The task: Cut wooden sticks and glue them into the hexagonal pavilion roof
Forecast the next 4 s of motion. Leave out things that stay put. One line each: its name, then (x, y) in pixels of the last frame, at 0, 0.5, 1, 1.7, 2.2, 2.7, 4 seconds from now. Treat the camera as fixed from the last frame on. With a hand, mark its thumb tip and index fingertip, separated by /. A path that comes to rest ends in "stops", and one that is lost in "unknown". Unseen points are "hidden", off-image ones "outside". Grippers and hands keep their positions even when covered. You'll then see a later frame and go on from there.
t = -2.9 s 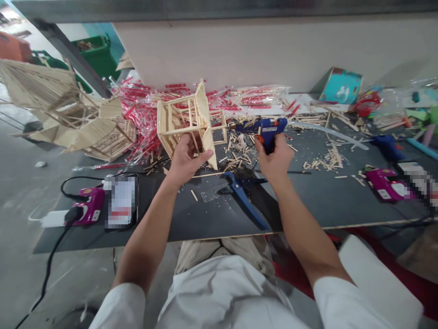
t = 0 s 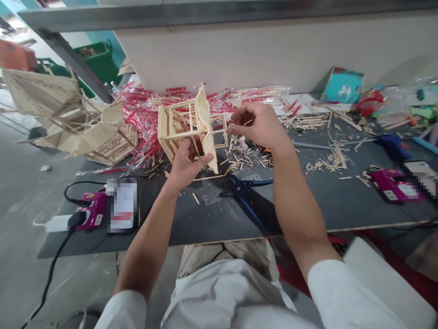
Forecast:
hexagonal wooden stick pavilion model: (192, 131) (191, 131) (196, 130) (196, 129) (196, 128) (197, 129) (203, 132)
left hand: (214, 157)/(204, 141) (213, 158)/(204, 142) (210, 158)/(203, 140) (206, 159)/(201, 136) (205, 159)/(201, 136) (207, 160)/(202, 138) (178, 145)/(182, 132)
right hand: (226, 131)/(234, 123) (237, 122)/(241, 126) (234, 125)/(236, 125) (235, 130)/(236, 129) (231, 133)/(229, 133) (230, 133)/(227, 136) (272, 112)/(269, 113)

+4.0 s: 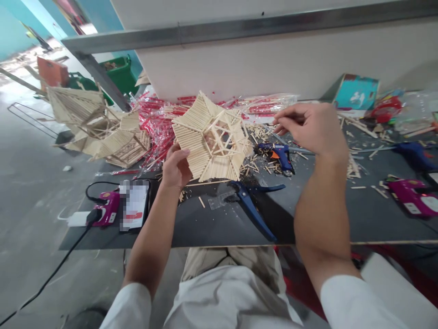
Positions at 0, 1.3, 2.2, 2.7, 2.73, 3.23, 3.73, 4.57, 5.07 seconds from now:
hexagonal wooden stick pavilion model: (211, 139) (229, 128) (223, 134) (225, 132) (225, 133) (227, 131) (223, 125) (222, 127) (221, 137)
left hand: (187, 151)/(191, 139) (193, 130)/(202, 120) (194, 117)/(202, 115) (195, 120)/(203, 116) (196, 120)/(204, 117) (196, 120)/(205, 121) (195, 118)/(207, 115) (191, 123)/(197, 117) (200, 132)/(205, 133)
right hand: (277, 121)/(274, 122) (271, 107)/(273, 111) (258, 109)/(254, 111) (262, 107)/(259, 113) (262, 108)/(258, 112) (260, 104)/(269, 111) (260, 112)/(262, 110) (247, 120)/(249, 126) (241, 126)/(249, 129)

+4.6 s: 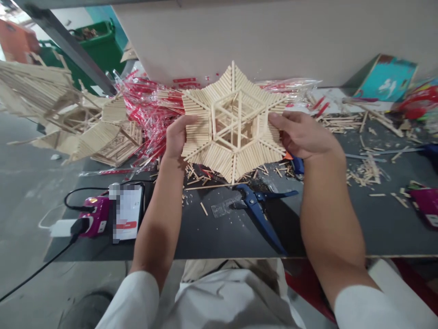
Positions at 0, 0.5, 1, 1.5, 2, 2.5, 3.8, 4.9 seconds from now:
hexagonal wooden stick pavilion model: (231, 122) (228, 135) (221, 123) (206, 109) (200, 100) (196, 97) hidden (214, 114)
blue-handled cutter: (260, 207) (260, 207) (260, 207) (260, 207) (260, 207) (262, 208) (351, 209) (351, 209)
clear plastic stencil ruler: (234, 203) (234, 203) (234, 203) (234, 203) (234, 203) (234, 203) (255, 197) (246, 129)
left hand: (191, 116)/(198, 108) (203, 129)/(209, 129) (189, 110)/(200, 112) (168, 97)/(186, 97) (160, 96)/(172, 84) (155, 98)/(162, 79) unknown
right hand: (266, 116)/(265, 122) (256, 123)/(263, 125) (261, 111)/(268, 118) (283, 105)/(298, 107) (271, 166)/(277, 168) (257, 217)/(260, 193) (237, 209)/(229, 203) (251, 136)/(256, 123)

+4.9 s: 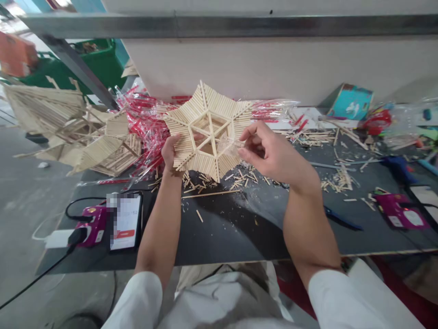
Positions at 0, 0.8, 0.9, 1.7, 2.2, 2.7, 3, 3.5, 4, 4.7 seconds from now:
right hand: (240, 153)/(243, 143) (234, 149)/(241, 136) (234, 149)/(242, 136) (234, 151)/(240, 149) (231, 152)/(246, 144) (232, 153)/(242, 149) (232, 154)/(236, 146) stops

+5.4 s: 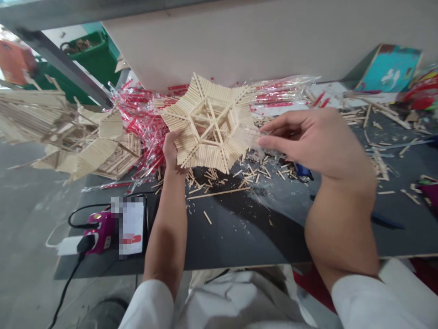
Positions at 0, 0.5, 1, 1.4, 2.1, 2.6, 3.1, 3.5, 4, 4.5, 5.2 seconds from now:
hexagonal wooden stick pavilion model: (210, 123) (210, 130) stops
clear plastic stencil ruler: (257, 139) (233, 209) (240, 209) (258, 211) (252, 210) (253, 214) (248, 209) (251, 211) (247, 211) stops
short wooden stick: hidden hidden hidden hidden hidden hidden hidden (264, 158) (225, 188) stops
left hand: (178, 129)/(190, 122) (184, 124)/(191, 125) (165, 153)/(156, 144) (235, 195)/(231, 190) (228, 198)/(226, 196) (230, 200)/(228, 201) (228, 196)/(224, 193) (227, 194)/(225, 191) (230, 194)/(229, 192) (228, 195)/(227, 190) (227, 192)/(228, 191)
right hand: (256, 144)/(258, 136) (233, 209)/(236, 207) (235, 213)/(240, 209) (238, 200)/(243, 197) (241, 159)/(241, 158) (239, 161)/(236, 163) (246, 164)/(239, 160) (266, 161)/(261, 158) (228, 190)/(228, 190) (226, 192)/(229, 192) (229, 192)/(225, 191)

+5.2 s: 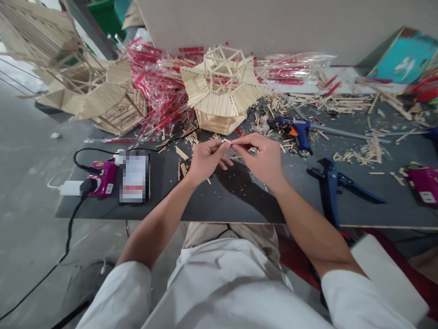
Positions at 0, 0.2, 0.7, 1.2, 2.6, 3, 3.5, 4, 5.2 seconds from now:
short wooden stick: (229, 142) (229, 142) (229, 143) (228, 143) (229, 144) (244, 132) (230, 143) stops
right hand: (235, 145)/(230, 144) (234, 146)/(230, 144) (233, 147)/(231, 145) (233, 148)/(231, 145) (231, 148)/(230, 145) (247, 134)/(243, 135) (236, 145)/(231, 147) stops

